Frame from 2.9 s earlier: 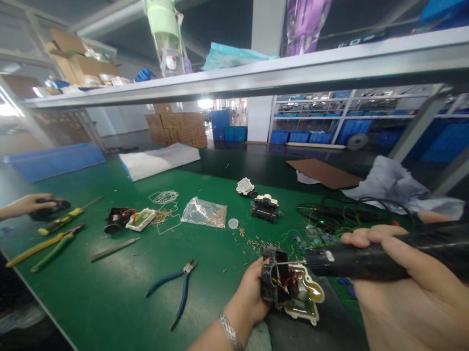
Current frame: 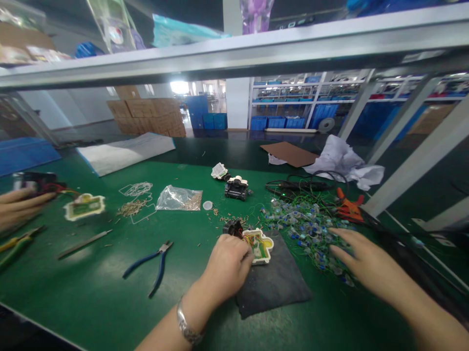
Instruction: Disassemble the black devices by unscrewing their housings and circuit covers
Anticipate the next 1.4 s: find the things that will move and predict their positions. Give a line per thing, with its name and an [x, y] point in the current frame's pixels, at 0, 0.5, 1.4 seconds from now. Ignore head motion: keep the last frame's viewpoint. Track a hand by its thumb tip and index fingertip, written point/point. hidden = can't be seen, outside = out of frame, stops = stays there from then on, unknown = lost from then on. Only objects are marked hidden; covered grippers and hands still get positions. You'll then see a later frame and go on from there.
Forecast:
left hand: [253, 255]/[251, 261] [249, 267]/[249, 275] [240, 252]/[236, 254]

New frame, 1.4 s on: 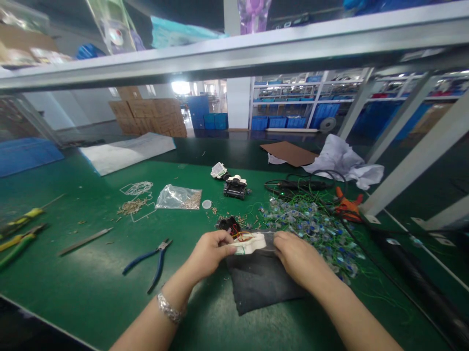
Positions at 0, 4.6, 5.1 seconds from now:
black device with white circuit cover: [240, 237] [241, 248] [241, 248]
black electric screwdriver: [416, 274] [337, 222] [321, 195]
left hand: [237, 249]/[233, 251] [256, 277]/[263, 257] [255, 275]/[254, 265]
right hand: [280, 247]/[277, 252] [295, 209]/[321, 188] [268, 212]/[284, 193]

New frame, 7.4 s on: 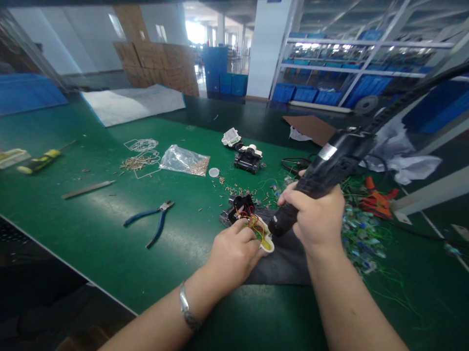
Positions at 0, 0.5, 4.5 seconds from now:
black device with white circuit cover: [248, 220] [264, 224] [109, 177]
black electric screwdriver: [322, 177] [389, 185] outside
black device with white circuit cover: [248, 158] [248, 158] [250, 202]
left hand: [267, 249]/[259, 249] [275, 251]/[265, 252] [257, 215]/[238, 186]
right hand: [289, 192]/[302, 182] [338, 182]/[368, 158] [362, 238]/[360, 224]

